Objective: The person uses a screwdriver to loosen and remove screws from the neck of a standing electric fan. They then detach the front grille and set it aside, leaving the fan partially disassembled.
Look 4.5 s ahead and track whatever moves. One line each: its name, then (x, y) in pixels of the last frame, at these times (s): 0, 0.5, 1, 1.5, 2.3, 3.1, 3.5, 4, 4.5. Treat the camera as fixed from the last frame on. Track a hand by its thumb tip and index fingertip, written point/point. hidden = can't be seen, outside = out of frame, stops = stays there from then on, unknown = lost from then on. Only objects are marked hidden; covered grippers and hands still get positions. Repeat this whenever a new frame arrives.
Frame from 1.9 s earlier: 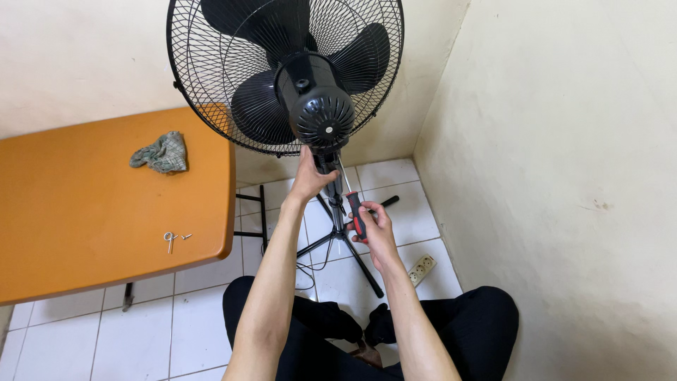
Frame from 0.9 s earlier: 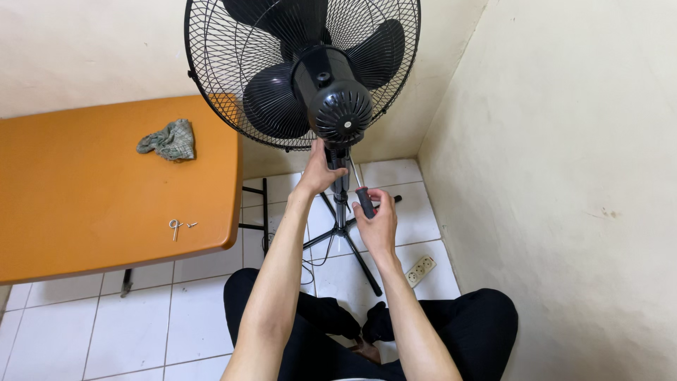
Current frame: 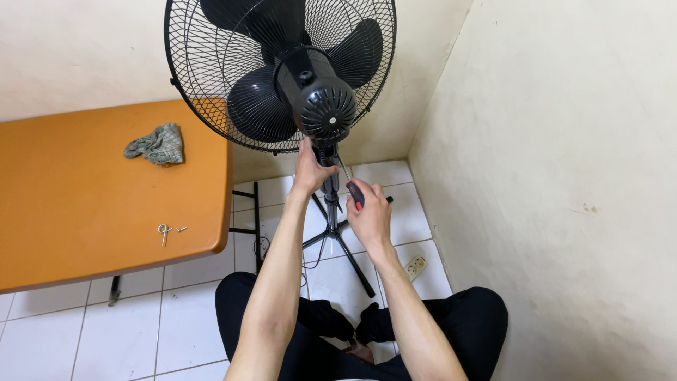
right hand: (350, 195)/(352, 179) (348, 197)/(358, 189) (366, 188)/(363, 180) (352, 202)/(354, 184) (347, 200)/(354, 181) (355, 201)/(359, 185) (363, 193)/(366, 190) (365, 188)/(364, 190) (363, 188)/(360, 190)

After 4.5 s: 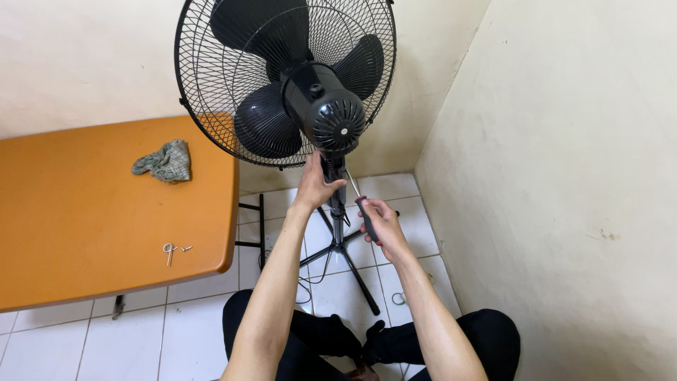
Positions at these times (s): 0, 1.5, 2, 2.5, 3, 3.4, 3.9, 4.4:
red and black screwdriver: (362, 202) (367, 198) (367, 195) (369, 213) (307, 212) (250, 215) (242, 224) (267, 223)
small silver screw: (188, 248) (188, 248) (188, 248) (188, 248) (188, 248) (196, 236) (204, 222) (213, 208)
left hand: (345, 184)/(325, 149) (345, 186)/(320, 150) (343, 172)/(321, 150) (332, 177)/(313, 158) (283, 216)/(279, 206) (217, 240)/(208, 227) (219, 240)/(216, 240) (225, 206)/(229, 201)
right hand: (366, 203)/(362, 204) (363, 206)/(367, 201) (368, 198)/(366, 197) (367, 219)/(368, 214) (299, 221)/(305, 216) (244, 225)/(249, 218) (236, 233)/(240, 228) (261, 233)/(264, 227)

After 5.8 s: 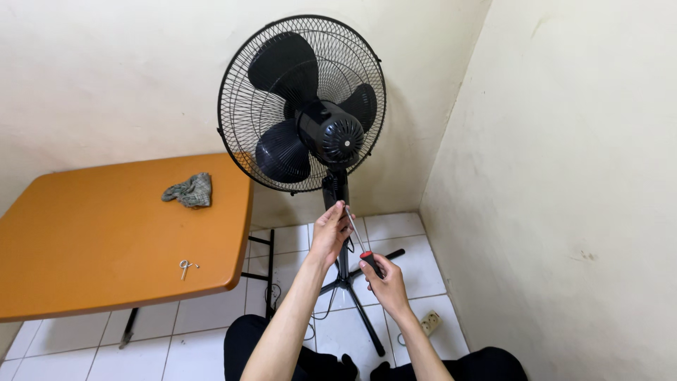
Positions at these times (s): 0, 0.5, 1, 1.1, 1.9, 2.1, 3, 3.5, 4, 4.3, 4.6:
red and black screwdriver: (366, 256) (371, 256) (375, 257) (376, 256) (382, 256) (382, 257) (377, 259) (383, 248) (373, 248) (361, 244) (355, 245)
small silver screw: (346, 206) (351, 207) (354, 209) (355, 208) (361, 209) (358, 210) (348, 212) (367, 199) (358, 202) (348, 203) (348, 203)
left hand: (339, 205)/(345, 207) (344, 207)/(349, 208) (347, 209)/(354, 208) (348, 208)/(356, 207) (352, 208)/(362, 209) (351, 208)/(361, 210) (354, 219)/(355, 217) (352, 189)/(316, 169) (347, 179)/(326, 166) (341, 185)/(329, 171) (345, 188)/(337, 169)
right hand: (361, 263)/(361, 259) (366, 263)/(365, 262) (371, 263)/(368, 262) (372, 264)/(369, 262) (378, 264)/(375, 259) (378, 265)/(375, 258) (373, 267)/(372, 261) (380, 258)/(377, 252) (368, 256)/(368, 251) (358, 251)/(357, 247) (350, 252)/(348, 249)

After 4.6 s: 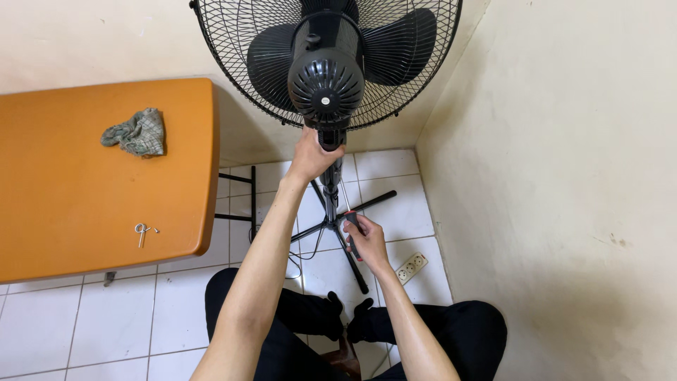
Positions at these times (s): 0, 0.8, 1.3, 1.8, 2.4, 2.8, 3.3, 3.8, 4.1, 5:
red and black screwdriver: (351, 215) (361, 223) (360, 237) (368, 242) (378, 247) (370, 233) (359, 218) (354, 212) stops
black standing fan: (326, 70) (325, 61) (325, 61) (325, 61) (325, 61) (325, 61) (325, 61) (329, 63) (329, 64) (322, 87)
small silver screw: (345, 173) (347, 178) (342, 185) (343, 190) (338, 202) (346, 177) (347, 173) hidden hidden hidden
left hand: (342, 149)/(333, 124) (322, 159)/(301, 146) (337, 184)/(345, 181) (336, 187)/(346, 188) (339, 199)/(339, 198) (350, 186)/(349, 188) (330, 151)/(305, 127) (344, 138)/(326, 117) (347, 139)/(330, 112) (342, 149)/(335, 131)
right hand: (345, 224)/(343, 218) (355, 234)/(354, 224) (357, 249)/(354, 239) (365, 257)/(362, 247) (376, 260)/(379, 242) (366, 247)/(364, 237) (354, 225)/(352, 220) (350, 217)/(347, 217) (343, 215)/(346, 209) (347, 214)/(353, 213)

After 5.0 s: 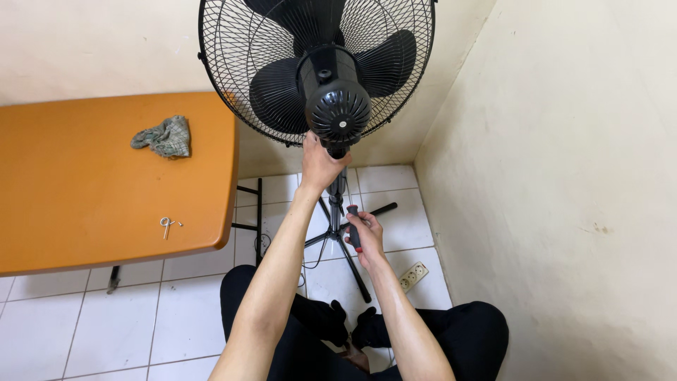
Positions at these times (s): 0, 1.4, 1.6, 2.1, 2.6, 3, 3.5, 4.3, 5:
black standing fan: (332, 95) (333, 99) (333, 99) (334, 104) (331, 111) (331, 114) (331, 114) (333, 111) (336, 110)
left hand: (346, 153)/(340, 136) (349, 160)/(333, 136) (349, 160)/(331, 135) (348, 165)/(337, 144) stops
right hand: (349, 215)/(355, 214) (360, 215)/(356, 216) (356, 218)/(356, 219) (352, 221)/(353, 223) (350, 226)/(353, 227) (363, 223)/(352, 229) (353, 228)/(351, 231) (357, 230)/(356, 231) (356, 228)/(359, 228)

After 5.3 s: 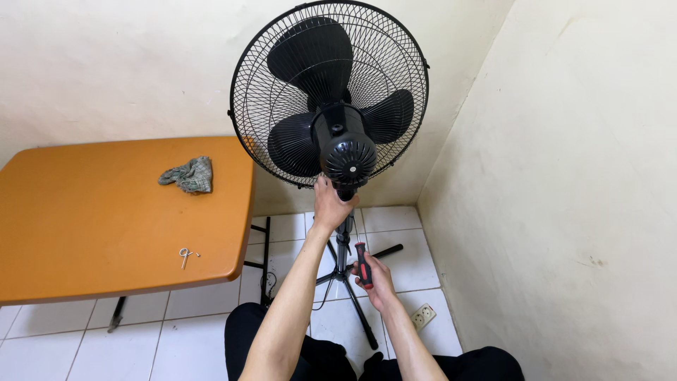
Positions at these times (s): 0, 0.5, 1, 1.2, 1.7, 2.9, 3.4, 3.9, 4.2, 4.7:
right hand: (366, 253)/(360, 257) (359, 255)/(366, 255) (362, 251)/(363, 253) (357, 258)/(366, 253) (362, 255)/(363, 256) (355, 262)/(364, 254) stops

